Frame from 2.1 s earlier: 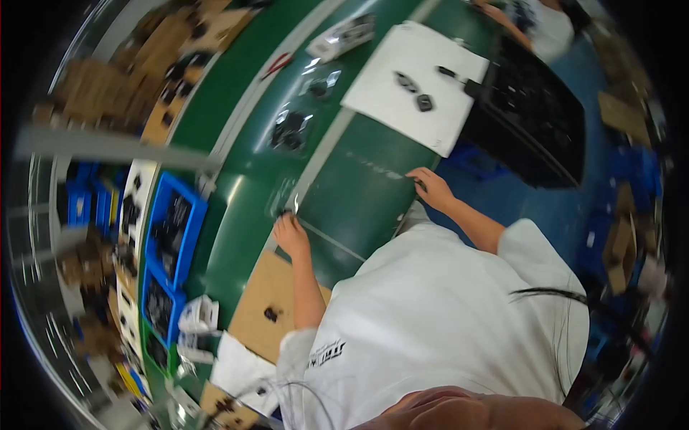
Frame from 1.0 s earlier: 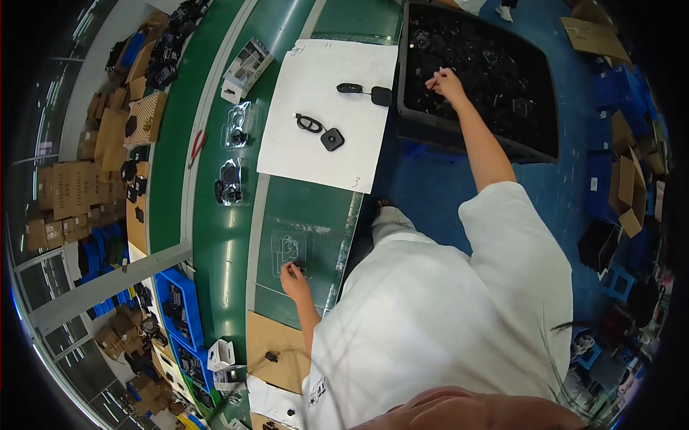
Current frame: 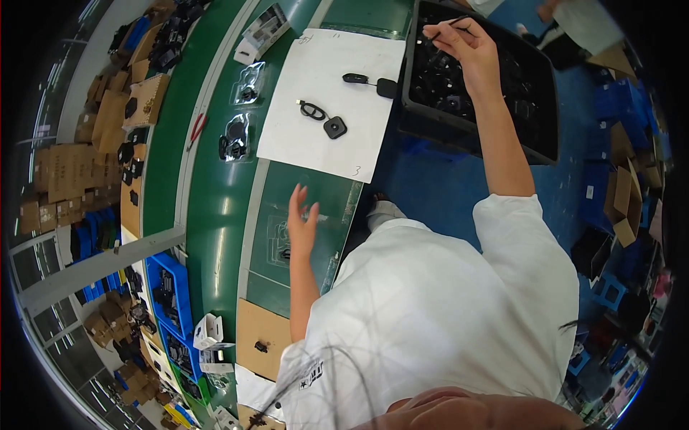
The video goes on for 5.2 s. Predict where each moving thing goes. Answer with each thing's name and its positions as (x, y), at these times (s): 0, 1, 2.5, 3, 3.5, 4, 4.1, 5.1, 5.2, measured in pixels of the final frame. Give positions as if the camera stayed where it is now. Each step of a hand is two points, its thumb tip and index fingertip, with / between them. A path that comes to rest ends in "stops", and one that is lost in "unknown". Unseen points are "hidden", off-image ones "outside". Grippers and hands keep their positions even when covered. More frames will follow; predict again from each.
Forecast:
black square charger with cable: (447, 48) (302, 277) (295, 286) (307, 291) (312, 283) (276, 257) (277, 257) (276, 283) (277, 286)
left hand: (318, 208)/(300, 186) (296, 281)/(290, 272) (258, 286)/(261, 276) (254, 289)/(257, 279) (255, 291)/(257, 285) (266, 270)/(256, 264) (266, 270)/(257, 264) (275, 293)/(266, 285) (275, 294)/(265, 287)
right hand: (442, 24)/(440, 26) (244, 238)/(252, 240) (300, 291)/(272, 286) (316, 290)/(303, 283) (321, 286)/(304, 279) (279, 262)/(271, 255) (278, 262)/(269, 256) (297, 285)/(266, 282) (299, 289)/(268, 287)

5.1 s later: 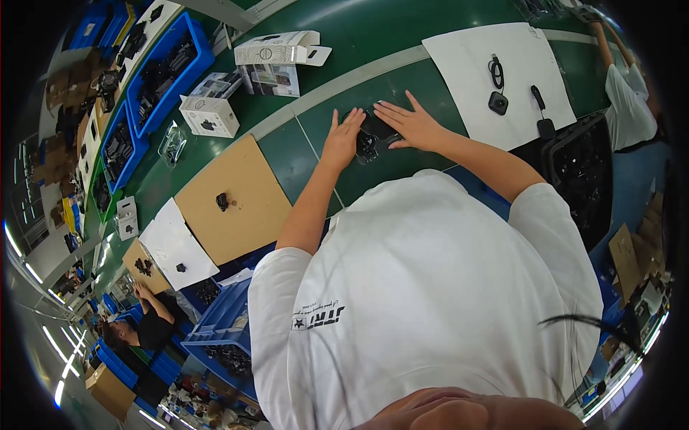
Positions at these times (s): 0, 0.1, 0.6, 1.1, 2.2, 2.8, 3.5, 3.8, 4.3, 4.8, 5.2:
clear plastic blister tray: (375, 138) (375, 138) (370, 145) (357, 143) (332, 148) (336, 146) (338, 146) (342, 142) (344, 142) stops
black square charger with cable: (379, 126) (376, 129) (371, 135) (356, 136) (331, 142) (331, 140) (336, 139) (344, 137) (347, 135) stops
left hand: (360, 134)/(364, 118) (359, 135)/(361, 118) (364, 150)/(363, 129) (335, 141)/(335, 130) (308, 146)/(307, 144) (315, 142)/(308, 134) (319, 141)/(319, 133) (315, 134)/(317, 132) (324, 135)/(321, 128) (326, 132)/(324, 126) (329, 136)/(328, 137)
right hand: (392, 147)/(375, 114) (391, 152)/(372, 120) (386, 148)/(366, 127) (375, 153)/(357, 129) (333, 135)/(332, 132) (330, 133)/(330, 130) (331, 126)/(333, 124) (332, 124)/(331, 120) (340, 124)/(337, 113) (358, 152)/(350, 129) (366, 141)/(352, 117)

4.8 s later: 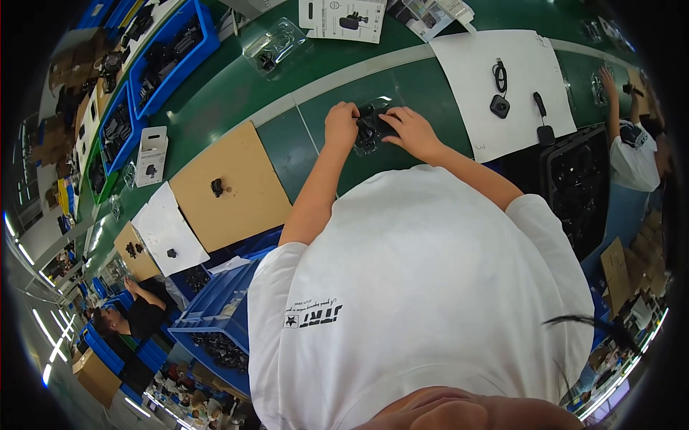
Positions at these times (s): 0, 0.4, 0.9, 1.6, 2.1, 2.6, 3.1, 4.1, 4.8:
clear plastic blister tray: (375, 126) (378, 126) (380, 126) (381, 125) (384, 125) (381, 124) (383, 107) outside outside
black square charger with cable: (382, 124) (384, 121) (386, 119) (388, 114) (389, 120) (388, 118) (385, 105) outside outside
left hand: (355, 119)/(353, 113) (359, 122)/(357, 123) (365, 123)/(359, 122) (378, 114)/(366, 113) (378, 114)/(367, 111) (370, 122)/(356, 97) (373, 133)/(381, 86) (332, 101)/(318, 76) (374, 106)/(366, 83)
right hand: (387, 140)/(382, 118) (394, 131)/(384, 107) (394, 131)/(385, 100) (392, 124)/(386, 93) (393, 107)/(393, 89) (418, 119)/(418, 106) (438, 128)/(438, 117) (565, 199)/(573, 200) (609, 205)/(610, 213)

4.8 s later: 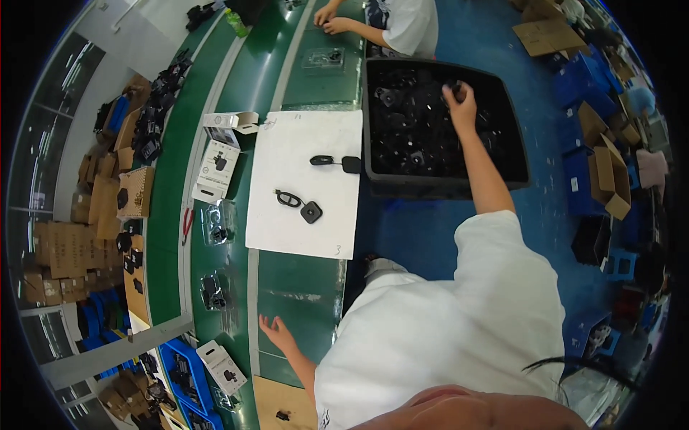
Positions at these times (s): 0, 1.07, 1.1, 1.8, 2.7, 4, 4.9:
black square charger with cable: (456, 91) (283, 290) (285, 291) (285, 171) (291, 171) stops
black square charger with cable: hidden hidden hidden hidden (474, 117) (315, 320) (328, 310)
clear plastic blister tray: (226, 399) (226, 399) (226, 399) (226, 399) (226, 399) (214, 337) (273, 337)
left hand: (278, 320)/(261, 315) (295, 335)/(293, 328) (293, 336)/(292, 331) (299, 197)/(294, 189) (319, 285)/(315, 275) (244, 336)/(231, 332) (292, 348)/(280, 343)
right hand: (443, 91)/(456, 86) (295, 314)/(272, 282) (296, 315)/(274, 283) (418, 199)/(413, 188) (469, 118)/(473, 111) (319, 332)/(310, 316) (339, 312)/(318, 307)

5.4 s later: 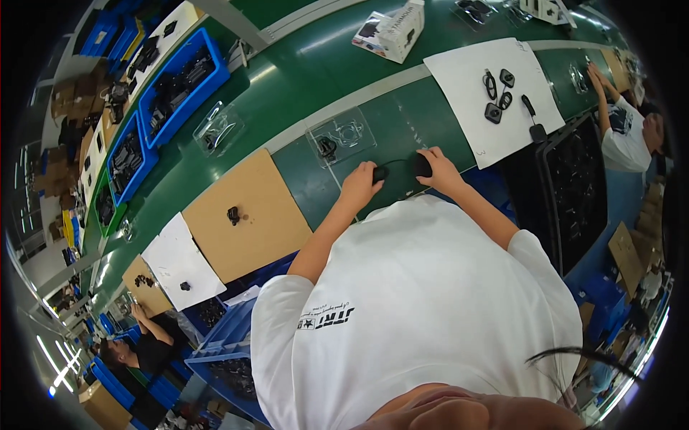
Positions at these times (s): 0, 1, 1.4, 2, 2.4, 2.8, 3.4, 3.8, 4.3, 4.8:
black square charger with cable: (422, 166) (346, 133) (347, 135) (343, 138) (340, 136) (337, 138) (342, 136) (345, 135) (347, 132) (347, 127)
left hand: (371, 184)/(370, 165) (330, 135)/(329, 122) (327, 134)/(328, 125) (332, 130)/(330, 130) (329, 130)/(325, 128) (324, 133)/(323, 129) (330, 130)/(326, 130) (331, 134)/(323, 134) (334, 135)/(327, 136) (333, 132)/(323, 127)
right hand: (421, 178)/(417, 153) (357, 144)/(345, 123) (356, 143)/(343, 123) (356, 144)/(344, 125) (351, 144)/(341, 126) (352, 145)/(342, 127) (351, 146)/(341, 127) (354, 147)/(343, 123) (354, 140)/(348, 110) (347, 137)/(343, 111)

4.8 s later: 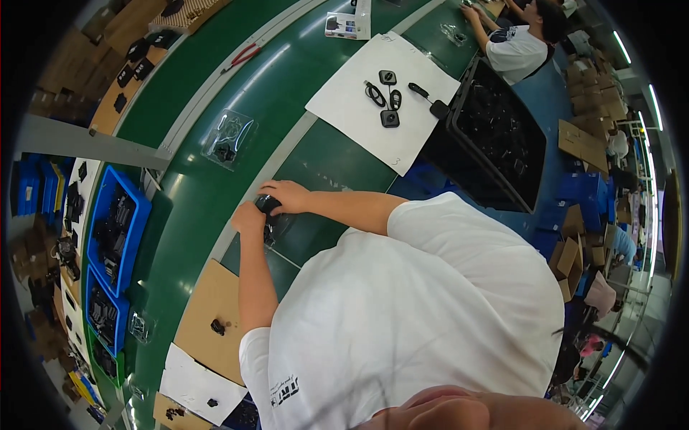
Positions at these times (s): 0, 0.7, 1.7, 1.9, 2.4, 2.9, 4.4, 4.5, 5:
black square charger with cable: (269, 205) (268, 211) (270, 238) (275, 236) (275, 235) (274, 233) (273, 234) (275, 235) (270, 214)
clear plastic blister tray: (274, 220) (272, 222) (275, 248) (278, 243) (277, 243) (277, 239) (273, 242) (275, 242) (268, 219)
left hand: (260, 216)/(250, 215) (259, 219)/(254, 220) (262, 239)/(260, 240) (264, 237)/(262, 237) (260, 237)/(260, 239) (264, 242)/(261, 238) (251, 255)/(248, 247) (254, 255)/(248, 245) (263, 256)/(244, 245)
right hand: (273, 214)/(258, 195) (265, 209)/(258, 196) (278, 243)/(261, 221) (297, 246)/(266, 225) (298, 247)/(266, 226) (298, 244)/(266, 229) (303, 240)/(269, 224) (303, 241)/(269, 224) (298, 217)/(257, 210)

